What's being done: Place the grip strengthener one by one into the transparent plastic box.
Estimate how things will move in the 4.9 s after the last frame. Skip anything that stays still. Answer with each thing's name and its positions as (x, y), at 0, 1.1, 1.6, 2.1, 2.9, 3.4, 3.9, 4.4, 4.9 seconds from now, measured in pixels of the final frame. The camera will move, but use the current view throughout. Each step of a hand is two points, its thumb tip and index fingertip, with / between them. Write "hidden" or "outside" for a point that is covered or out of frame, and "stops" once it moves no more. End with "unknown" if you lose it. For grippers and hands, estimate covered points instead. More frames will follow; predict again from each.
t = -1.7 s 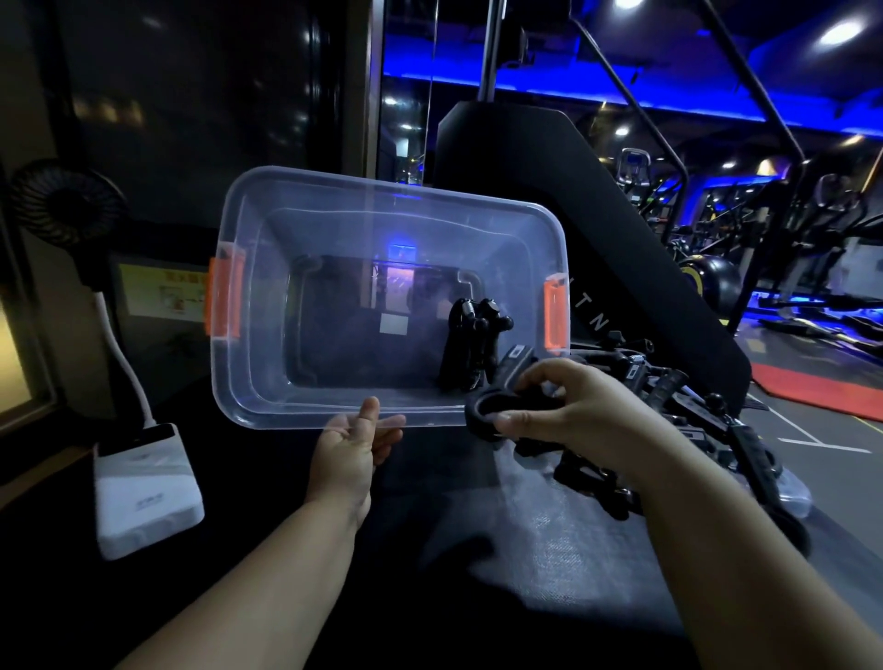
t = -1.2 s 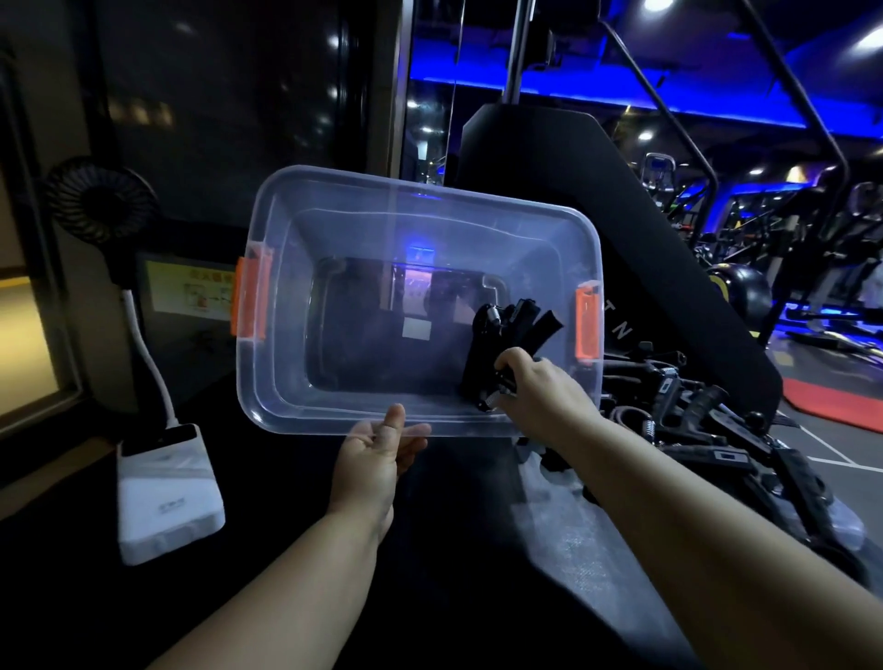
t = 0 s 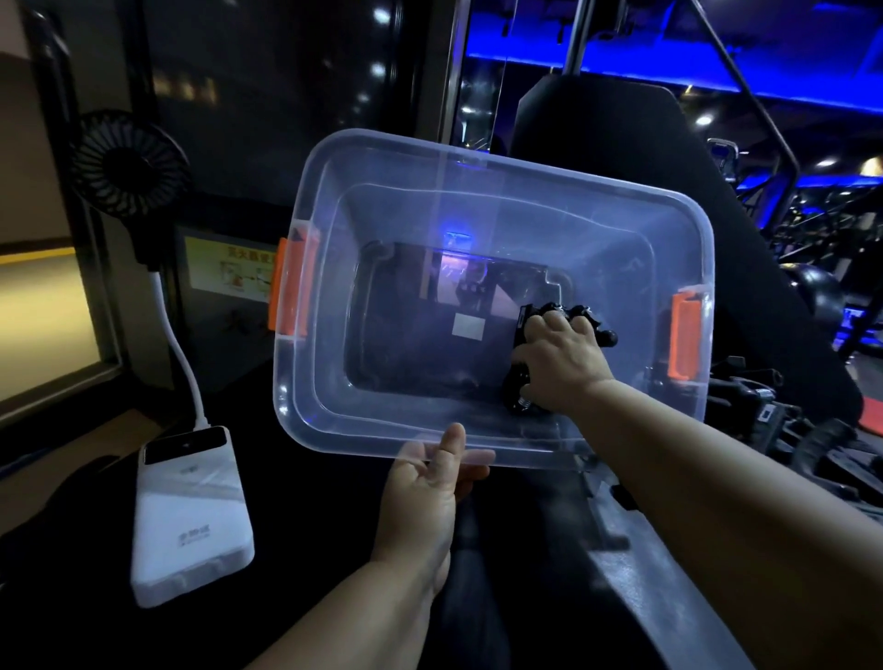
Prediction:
black grip strengthener: hidden hidden hidden (741, 529) (741, 531) (769, 560) (718, 542) (708, 529) (691, 516)
right hand: (520, 378)/(510, 360) (515, 384)/(503, 373) (628, 424)/(621, 410) (758, 497)/(795, 481) (684, 535)/(737, 497) (726, 489)/(706, 465) (739, 462)/(682, 466) (724, 448)/(712, 409) (673, 520)/(692, 389)

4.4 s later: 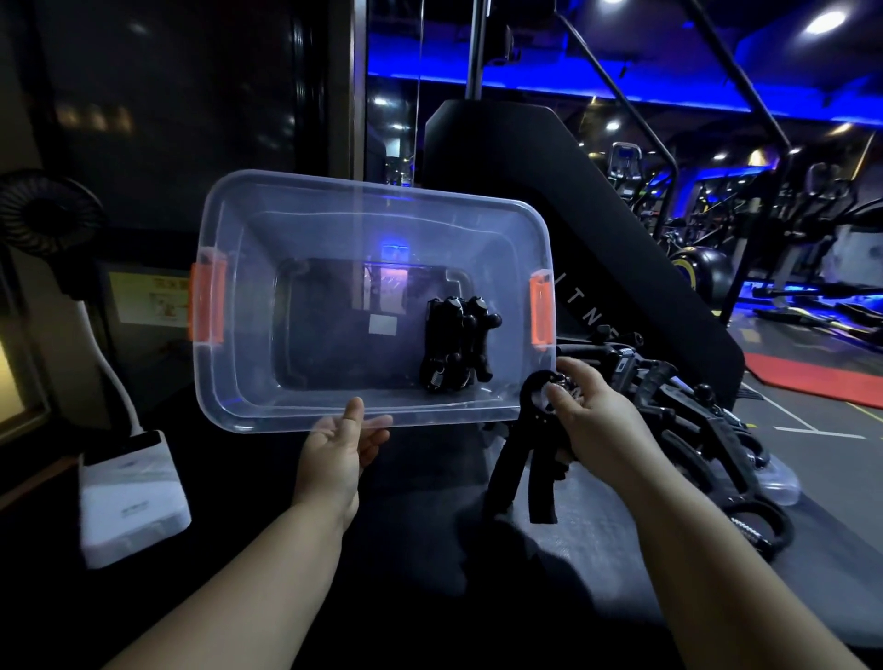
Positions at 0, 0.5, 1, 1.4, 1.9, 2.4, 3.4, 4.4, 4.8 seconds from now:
black grip strengthener: (533, 439) (521, 432) (487, 365) (437, 347) (418, 348) (420, 342) (416, 342) (423, 346) (423, 346)
right hand: (548, 383)/(544, 358) (521, 442)/(525, 344) (500, 351)/(514, 278) (453, 329)/(459, 282) (423, 334)/(419, 289) (423, 332)/(428, 306) (405, 355)/(422, 284) (560, 397)/(580, 384) (550, 418)/(578, 396)

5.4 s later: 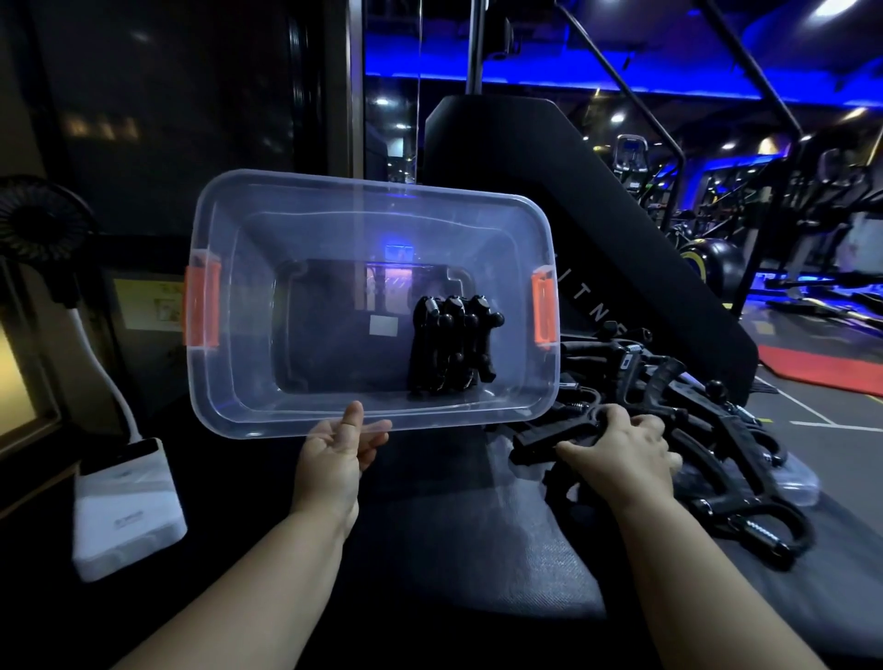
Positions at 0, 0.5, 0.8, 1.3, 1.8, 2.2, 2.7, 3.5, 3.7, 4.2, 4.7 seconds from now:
black grip strengthener: (568, 442) (568, 458) (556, 463) (524, 490) (523, 492) (521, 497) (507, 489) (519, 449) (520, 446) (511, 441) (475, 353)
right hand: (559, 441)/(602, 418) (567, 450)/(622, 425) (575, 449)/(613, 412) (536, 471)/(545, 445) (515, 528)/(510, 452) (516, 561)/(506, 448) (493, 516)/(486, 442) (529, 388)/(529, 400) (529, 398)/(527, 370) (522, 485)/(516, 352) (469, 384)/(503, 281)

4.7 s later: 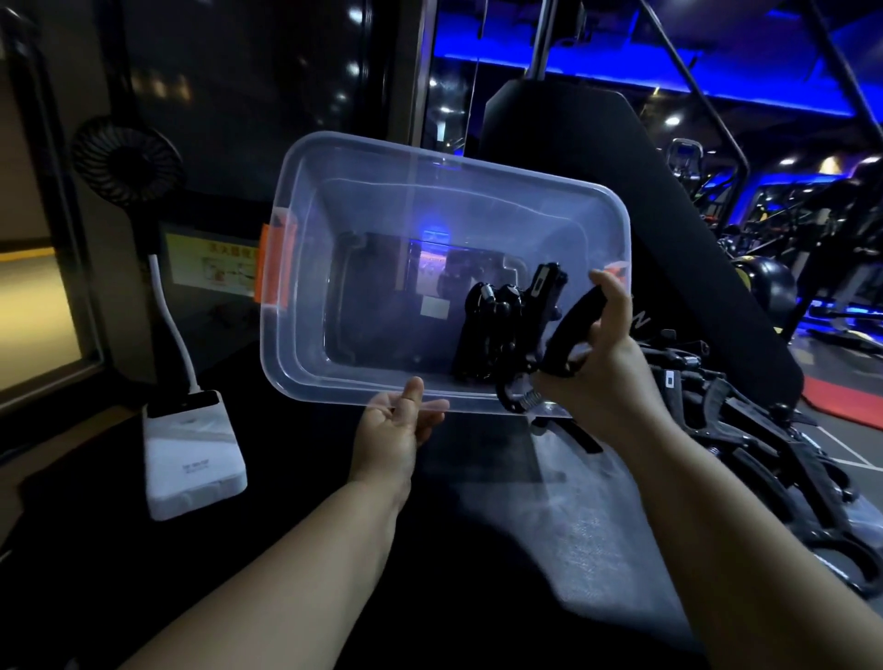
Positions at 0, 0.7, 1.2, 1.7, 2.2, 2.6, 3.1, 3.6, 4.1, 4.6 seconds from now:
black grip strengthener: (549, 345) (469, 331) (459, 334) stops
right hand: (538, 377)/(590, 274) (470, 347)/(483, 281) (454, 343)/(453, 296) (447, 377)/(445, 331) (433, 357)/(433, 304) (512, 328)/(526, 304) (631, 392)/(623, 395) (616, 401)/(599, 409) (613, 392)/(597, 400) (592, 421)/(605, 447)

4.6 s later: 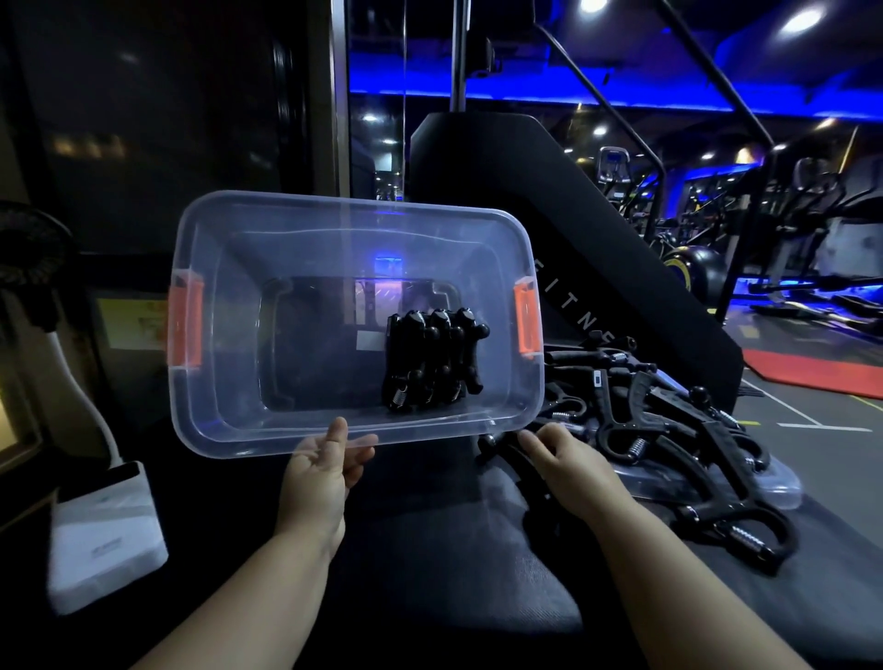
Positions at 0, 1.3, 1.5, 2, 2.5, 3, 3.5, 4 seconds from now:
black grip strengthener: (528, 456) (525, 481) (518, 477) (504, 496) (487, 507) (502, 462) (499, 447) (478, 431)
right hand: (520, 431)/(538, 454) (518, 484)/(563, 479) (483, 474)/(525, 448) (476, 525)/(500, 461) (461, 550)/(482, 453) (499, 440)/(490, 406) (506, 419)/(485, 391) (483, 422)/(457, 389)

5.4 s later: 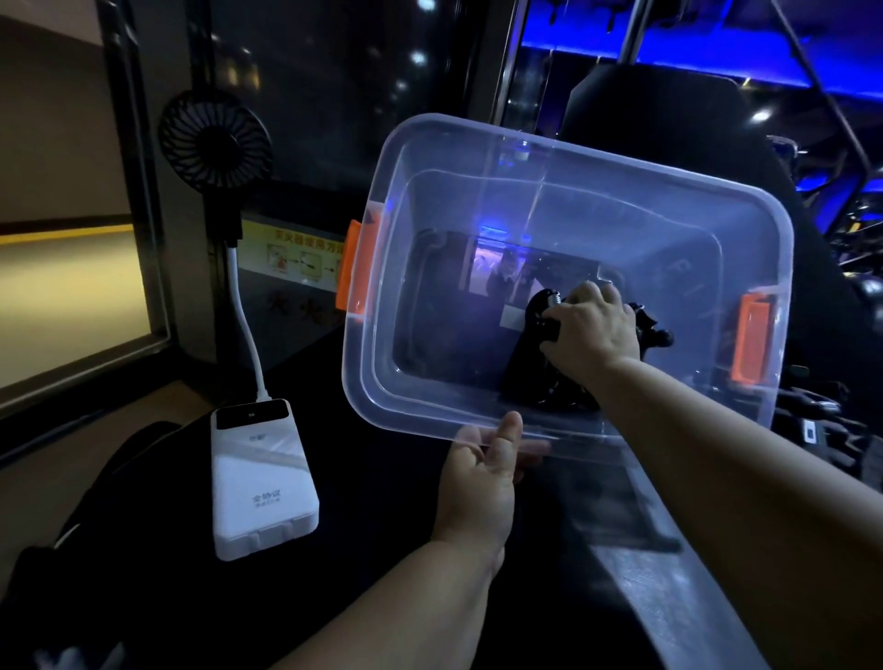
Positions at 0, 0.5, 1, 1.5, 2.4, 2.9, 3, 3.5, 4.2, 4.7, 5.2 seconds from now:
transparent plastic box with orange latches: (563, 293) (566, 292) (563, 291) (552, 295) (552, 301) (556, 310) (556, 309) stops
black grip strengthener: hidden hidden hidden hidden (796, 474) (765, 477) (765, 476) (758, 503) (761, 533) (805, 538) (797, 545)
left hand: (516, 412)/(521, 433) (516, 412)/(515, 443) (517, 412)/(520, 431) (517, 408)/(524, 427) (631, 444)/(630, 453) (630, 447)/(629, 454) (630, 446)/(630, 455) (628, 450)/(630, 457) (629, 455)/(638, 465) stops
right hand: (546, 339)/(541, 309) (513, 372)/(524, 312) (539, 328)/(561, 280) (729, 427)/(744, 395) (754, 437)/(729, 448) (755, 479)/(746, 462) (754, 481)/(746, 454) (722, 494)/(749, 476) (699, 545)/(757, 533) (780, 516)/(787, 552) (845, 501)/(812, 497)

